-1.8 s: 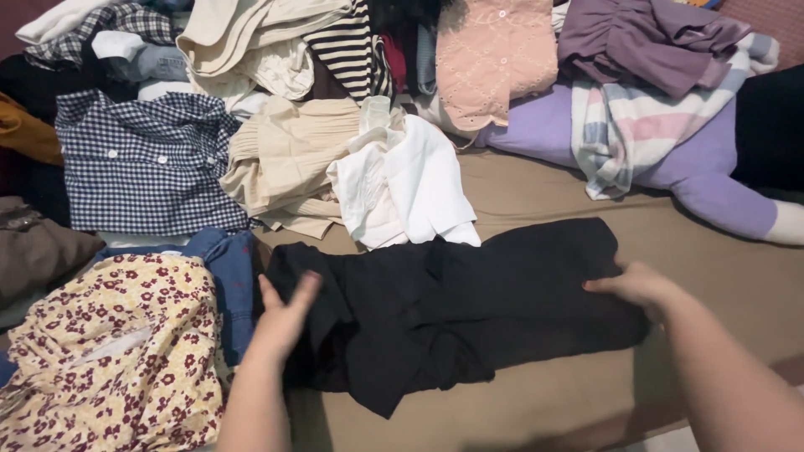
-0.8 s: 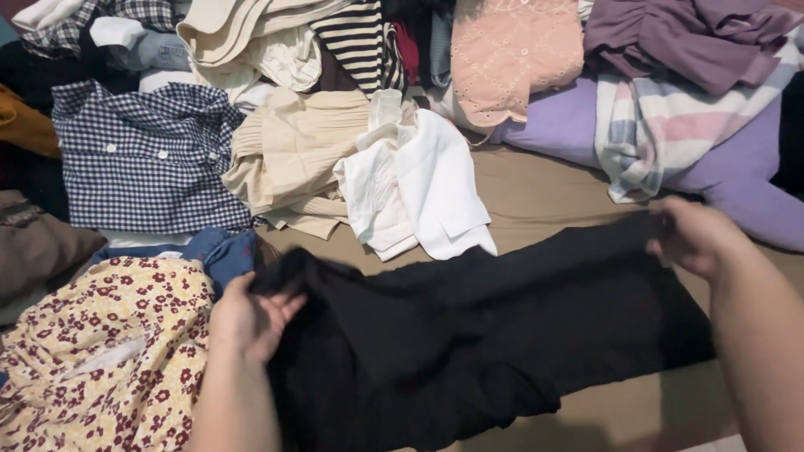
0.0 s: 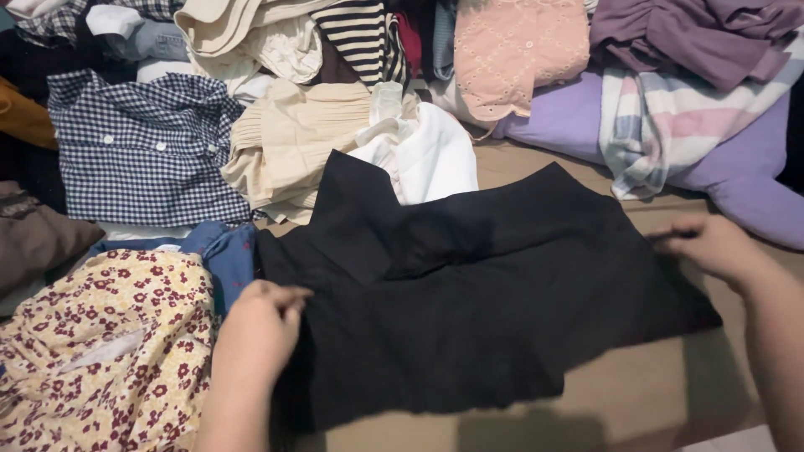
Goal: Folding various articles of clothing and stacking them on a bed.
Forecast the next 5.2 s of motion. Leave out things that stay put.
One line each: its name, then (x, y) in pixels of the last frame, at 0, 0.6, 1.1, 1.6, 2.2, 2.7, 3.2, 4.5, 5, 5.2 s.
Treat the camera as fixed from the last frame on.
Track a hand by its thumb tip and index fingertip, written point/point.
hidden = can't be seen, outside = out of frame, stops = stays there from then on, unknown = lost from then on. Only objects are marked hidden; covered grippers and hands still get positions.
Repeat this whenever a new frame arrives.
black button-up shirt: (471, 289) (469, 295) (456, 293) (465, 291) (467, 293) (468, 290) (456, 292) (454, 317) (450, 292) (449, 293)
left hand: (302, 306)/(306, 293) (312, 385)/(309, 317) (304, 377)/(303, 309) (429, 357)/(409, 313) (382, 352)/(352, 319) (375, 344)/(356, 317) (374, 340)/(354, 320) (380, 373)/(364, 357) (379, 350)/(358, 330) (364, 333)/(341, 314)
right hand: (659, 257)/(651, 245) (644, 288)/(667, 276) (642, 309)/(666, 274) (471, 372)/(460, 329) (590, 294)/(610, 264) (572, 304)/(582, 268) (583, 293)/(600, 259) (578, 316)/(597, 279) (581, 305)/(598, 269) (579, 292)/(595, 258)

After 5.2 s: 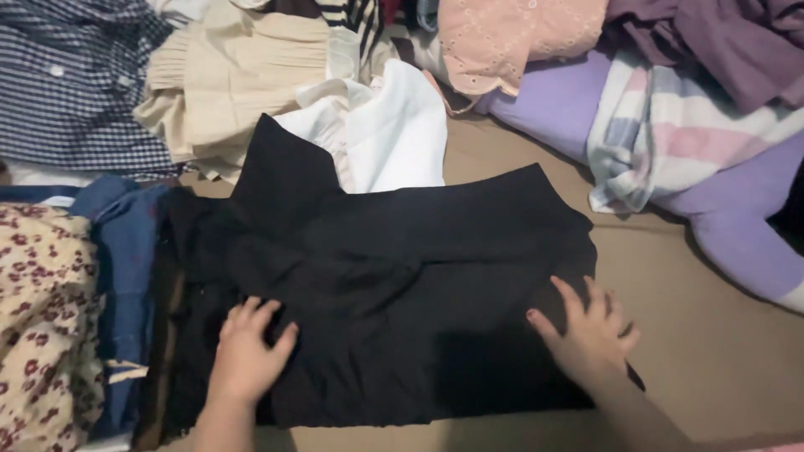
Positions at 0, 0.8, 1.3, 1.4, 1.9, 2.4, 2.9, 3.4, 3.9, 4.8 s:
black button-up shirt: (396, 295) (439, 305) (436, 293) (431, 297) (435, 339) (439, 336) (434, 348) (420, 343) (430, 343) (420, 328)
left hand: (293, 327)/(273, 301) (278, 246)/(215, 220) (251, 223)/(206, 193) (247, 232)/(207, 193) (213, 325)/(218, 309) (218, 363)/(219, 348) (361, 330)/(355, 288) (346, 322)/(329, 279) (397, 313)/(389, 272) (368, 292)/(378, 274)
right hand: (538, 315)/(564, 279) (566, 224)/(570, 200) (625, 191)/(622, 161) (624, 192)/(613, 166) (641, 263)/(634, 257) (655, 317)/(625, 306) (483, 321)/(478, 282) (563, 287)/(580, 251) (449, 306)/(458, 267) (601, 311)/(613, 283)

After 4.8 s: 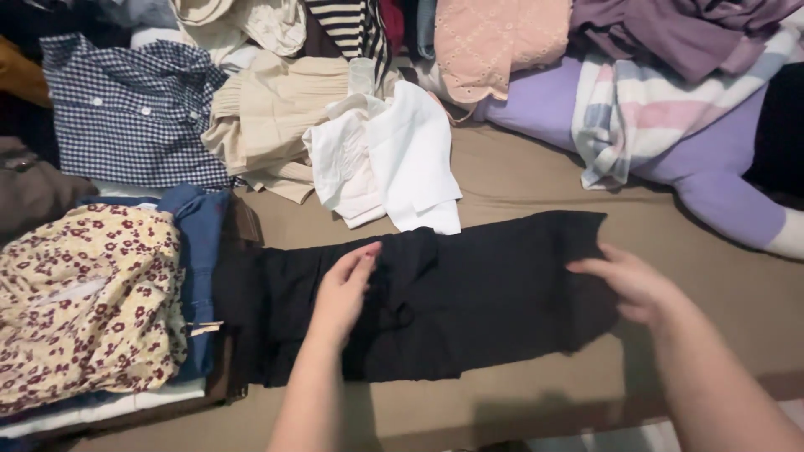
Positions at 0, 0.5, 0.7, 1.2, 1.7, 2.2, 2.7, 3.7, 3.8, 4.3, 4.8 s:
black button-up shirt: (421, 304) (373, 307) (374, 302) (342, 309) (339, 316) (434, 305) (418, 305) (397, 343) (397, 342) (442, 247) (435, 295)
left hand: (369, 257)/(377, 248) (468, 272)/(440, 241) (428, 284)/(413, 243) (263, 293)/(261, 282) (277, 300)/(261, 263) (342, 315)/(325, 278) (328, 310)/(305, 252) (366, 250)/(395, 286) (388, 291)/(363, 275) (372, 255)/(380, 199) (362, 339)/(369, 308)
right hand: (572, 269)/(586, 251) (483, 310)/(462, 262) (506, 287)/(477, 252) (464, 296)/(458, 283) (428, 316)/(419, 286) (524, 298)/(505, 262) (510, 314)/(517, 279) (458, 365)/(397, 315) (452, 376)/(401, 327) (505, 247)/(448, 256) (507, 273)/(492, 279)

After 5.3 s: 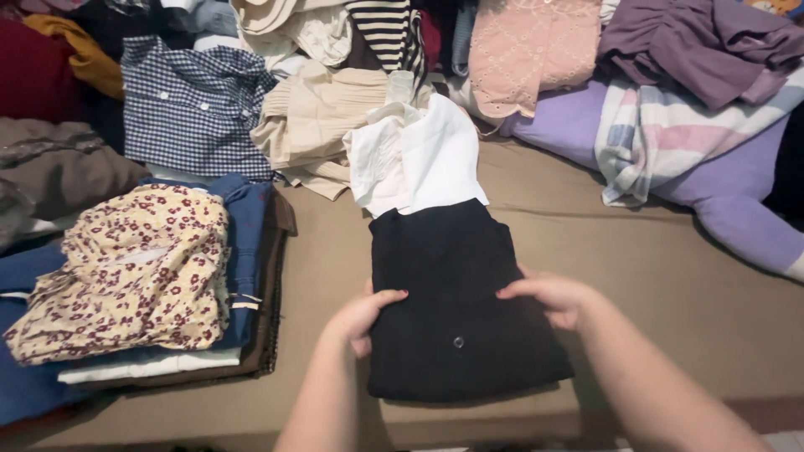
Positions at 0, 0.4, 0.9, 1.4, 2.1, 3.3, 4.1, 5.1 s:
black button-up shirt: (455, 304) (415, 219) (263, 183) (128, 222) (149, 237) (162, 243) stops
white garment with buttons: (442, 153) (442, 153) (442, 153) (442, 153) (442, 153) (442, 153) (442, 153) (453, 169)
left hand: (404, 291)/(394, 276) (324, 211)/(336, 167) (102, 183)/(133, 113) outside (6, 223)/(15, 196) (8, 215)/(7, 189) (303, 155)/(309, 145) (433, 203)/(416, 201)
right hand: (502, 295)/(489, 271) (485, 199)/(456, 151) (336, 150)/(303, 97) (180, 190)/(162, 143) (175, 217)/(173, 176) (299, 167)/(295, 153) (653, 132)/(626, 114) (626, 171)/(611, 162)

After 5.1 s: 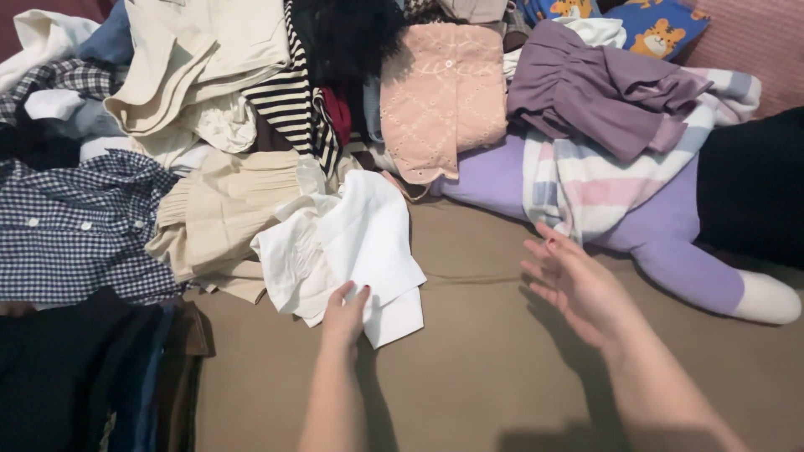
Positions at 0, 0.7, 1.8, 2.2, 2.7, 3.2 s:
white garment with buttons: (377, 251) (400, 284) (479, 337) (473, 336) (429, 418) (437, 421)
left hand: (365, 287)/(349, 284) (422, 374)/(416, 333) (373, 368)/(363, 358) (332, 379)/(324, 370) (222, 443)/(219, 436) (378, 421)/(362, 400)
right hand: (554, 245)/(539, 229) (493, 306)/(476, 299) (566, 387)/(554, 311) (600, 333)/(604, 320) (568, 395)/(566, 368) (470, 403)/(475, 382)

